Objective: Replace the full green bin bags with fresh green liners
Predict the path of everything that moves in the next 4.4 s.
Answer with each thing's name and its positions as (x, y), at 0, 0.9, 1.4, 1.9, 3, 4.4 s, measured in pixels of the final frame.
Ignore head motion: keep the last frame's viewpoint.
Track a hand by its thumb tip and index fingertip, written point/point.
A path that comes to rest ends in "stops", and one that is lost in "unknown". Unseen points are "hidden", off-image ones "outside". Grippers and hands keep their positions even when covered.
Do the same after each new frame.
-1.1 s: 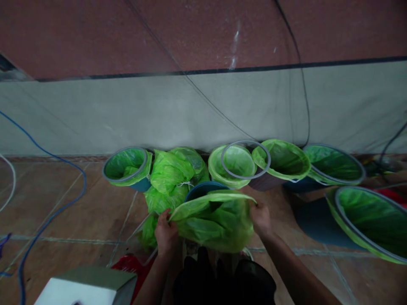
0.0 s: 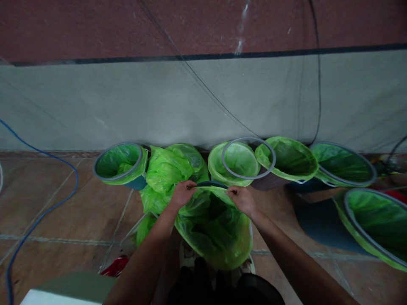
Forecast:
green bin liner: (212, 225) (211, 222) (211, 221) (212, 221) (212, 222) (211, 216)

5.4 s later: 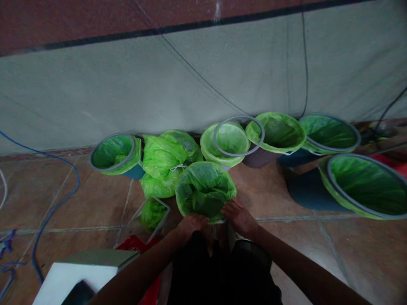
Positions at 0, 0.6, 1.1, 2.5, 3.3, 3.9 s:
green bin liner: (205, 192) (197, 188) (199, 189) (207, 184) (207, 197) (208, 200)
left hand: (206, 228)/(207, 226) (172, 210)/(181, 205) (177, 206)/(175, 207) (180, 201)/(174, 194) (199, 231)/(202, 230) (207, 170)/(208, 169)
right hand: (227, 215)/(220, 213) (241, 222)/(232, 214) (216, 212)/(213, 213) (225, 207)/(218, 204) (238, 197)/(236, 196) (231, 184)/(228, 181)

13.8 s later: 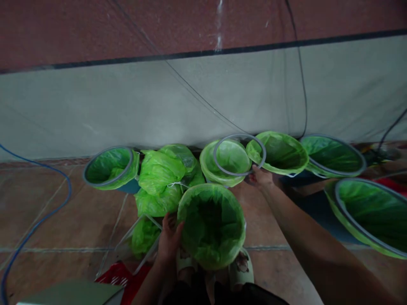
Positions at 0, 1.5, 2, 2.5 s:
gray plastic bin ring: (240, 155) (210, 221) (213, 224) (213, 229)
left hand: (181, 221)/(170, 212) (177, 218)/(178, 217) (178, 208)/(178, 203) (183, 226)/(180, 218)
right hand: (254, 165)/(253, 170) (245, 229)/(246, 212) (245, 245)/(243, 244) (233, 204)/(233, 195)

